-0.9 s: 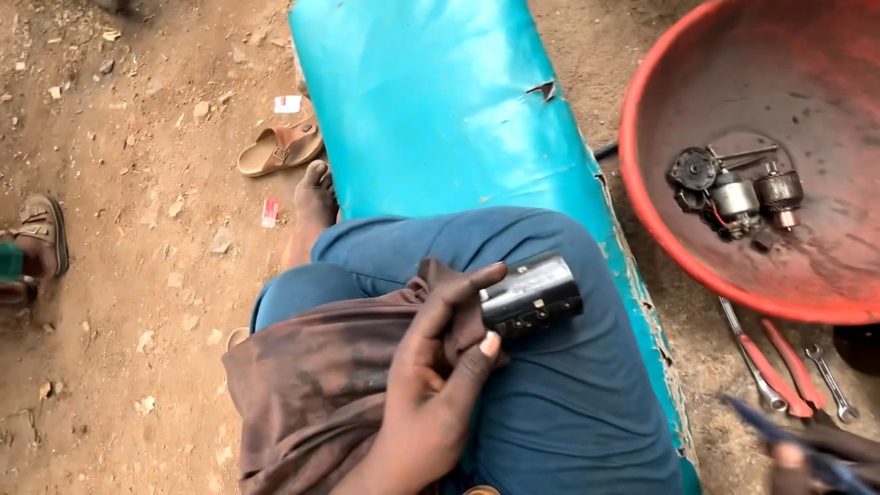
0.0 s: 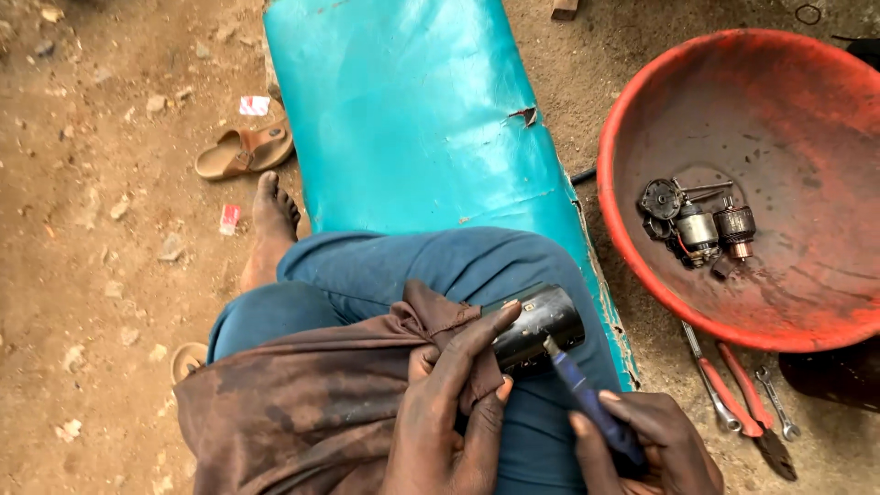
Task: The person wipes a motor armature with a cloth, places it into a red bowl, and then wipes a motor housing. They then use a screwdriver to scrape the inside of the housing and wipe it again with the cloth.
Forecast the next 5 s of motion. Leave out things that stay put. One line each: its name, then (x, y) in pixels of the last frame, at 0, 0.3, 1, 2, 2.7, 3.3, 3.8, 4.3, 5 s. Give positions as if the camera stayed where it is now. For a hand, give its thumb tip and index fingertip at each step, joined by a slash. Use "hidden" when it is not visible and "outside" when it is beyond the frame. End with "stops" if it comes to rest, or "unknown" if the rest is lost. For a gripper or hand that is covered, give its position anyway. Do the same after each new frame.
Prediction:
black cylindrical motor housing: (533, 327) (532, 326) (537, 326) (539, 326) (537, 323) (538, 328) (548, 335) (564, 346) (566, 346)
stained brown cloth: (327, 396) (319, 394) (324, 390) (323, 392) (323, 390) (321, 393) (322, 393) (348, 396) (349, 395)
blue-handled screwdriver: (591, 400) (602, 407) (594, 415) (609, 410) (615, 419) (633, 409) (622, 418) (614, 438) (630, 424)
left hand: (508, 388)/(507, 310) (508, 391)/(510, 307) (519, 385)/(498, 299) (518, 382)/(494, 314) (513, 373)/(483, 297) (517, 382)/(497, 305) (513, 396)/(500, 312) (509, 418)/(529, 343) (513, 420)/(536, 346)
right hand: (582, 416)/(618, 393) (600, 427)/(621, 407) (597, 438)/(615, 425) (606, 422)/(629, 420) (620, 429)/(646, 432) (621, 424)/(644, 428) (621, 434)/(649, 432) (618, 455)/(633, 443) (636, 440)/(650, 430)

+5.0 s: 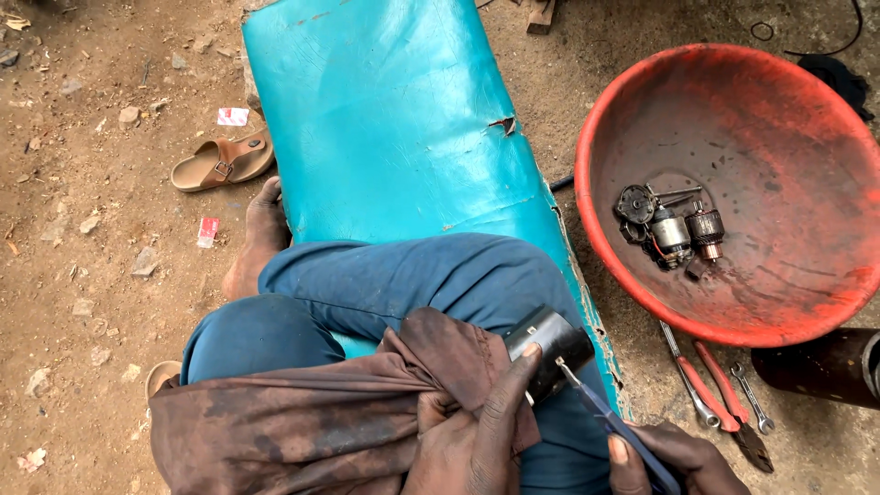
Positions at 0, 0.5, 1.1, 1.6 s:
blue-handled screwdriver: (615, 425) (620, 428) (634, 427) (636, 434)
left hand: (501, 428)/(520, 353) (515, 425)/(530, 354) (521, 427)/(535, 358) (521, 422)/(539, 360)
right hand: (621, 440)/(634, 430) (628, 439)/(646, 434) (629, 444)/(648, 433) (641, 443)/(659, 439)

